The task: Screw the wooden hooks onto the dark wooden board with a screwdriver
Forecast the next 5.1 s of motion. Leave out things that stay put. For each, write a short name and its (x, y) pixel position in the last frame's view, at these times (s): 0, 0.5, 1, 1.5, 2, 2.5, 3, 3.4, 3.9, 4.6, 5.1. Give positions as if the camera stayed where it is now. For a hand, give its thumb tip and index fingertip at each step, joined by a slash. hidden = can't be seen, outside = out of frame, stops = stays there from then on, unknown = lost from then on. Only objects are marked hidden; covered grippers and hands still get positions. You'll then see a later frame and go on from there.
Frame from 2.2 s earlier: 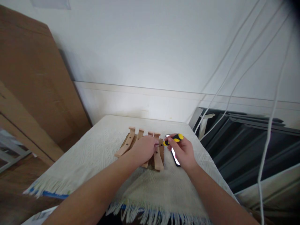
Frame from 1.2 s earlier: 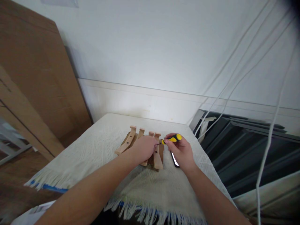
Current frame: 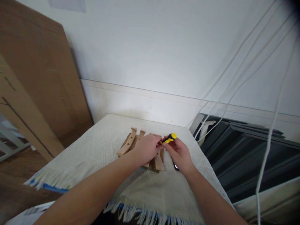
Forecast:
yellow and black screwdriver: (168, 139) (169, 138) (170, 140) (169, 140) (166, 139) (169, 140) (167, 141) (171, 142) (176, 139) (167, 143) (166, 146)
left hand: (163, 145)/(162, 145) (164, 144)/(165, 144) (164, 143)/(166, 143) (164, 143)/(164, 142) (164, 145)/(164, 142) (163, 144)/(163, 140) (162, 143)/(163, 142) (161, 142)/(163, 141) (156, 143)/(162, 144) (156, 147)/(160, 150) (154, 146)/(158, 148)
right hand: (165, 144)/(164, 139) (168, 144)/(166, 137) (168, 144)/(168, 135) (166, 144)/(166, 140) (165, 145)/(167, 141) (165, 143)/(167, 140) (165, 144)/(165, 144) (165, 143)/(165, 138) (172, 139)/(171, 137) (163, 143)/(164, 144) (165, 150)/(164, 147)

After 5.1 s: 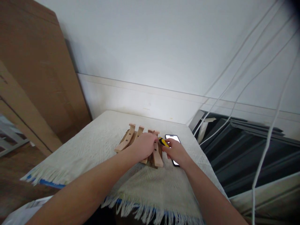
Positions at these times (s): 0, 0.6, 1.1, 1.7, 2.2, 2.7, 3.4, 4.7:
yellow and black screwdriver: (164, 142) (169, 139) (163, 144) (163, 144) (165, 142) (166, 141) (164, 143) (172, 136)
left hand: (152, 142)/(157, 145) (159, 138)/(159, 142) (152, 140)/(152, 143) (153, 141)/(152, 145) (156, 143)/(154, 145) (153, 144)/(157, 145) (154, 146)/(155, 151) (155, 146)/(155, 151)
right hand: (163, 146)/(162, 144) (165, 135)/(166, 139) (158, 148)/(159, 144) (157, 145)/(162, 153) (159, 142)/(160, 146) (161, 142)/(161, 141) (160, 145)/(161, 147) (165, 138)/(164, 138)

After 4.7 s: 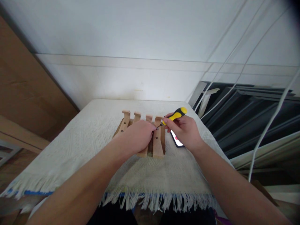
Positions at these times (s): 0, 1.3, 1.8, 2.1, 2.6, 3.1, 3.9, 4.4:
yellow and black screwdriver: (172, 117) (155, 117) (163, 114) (164, 115) (165, 116) (162, 114) stops
left hand: (153, 132)/(154, 137) (162, 118)/(161, 111) (161, 117)/(163, 108) (162, 117)/(167, 109) (162, 118)/(170, 108) (161, 117)/(163, 110) (161, 117)/(164, 107) (160, 116)/(162, 109)
right hand: (164, 120)/(163, 121) (157, 125)/(157, 122) (158, 124)/(161, 120) (160, 124)/(161, 124) (161, 123)/(161, 117) (161, 123)/(159, 117) stops

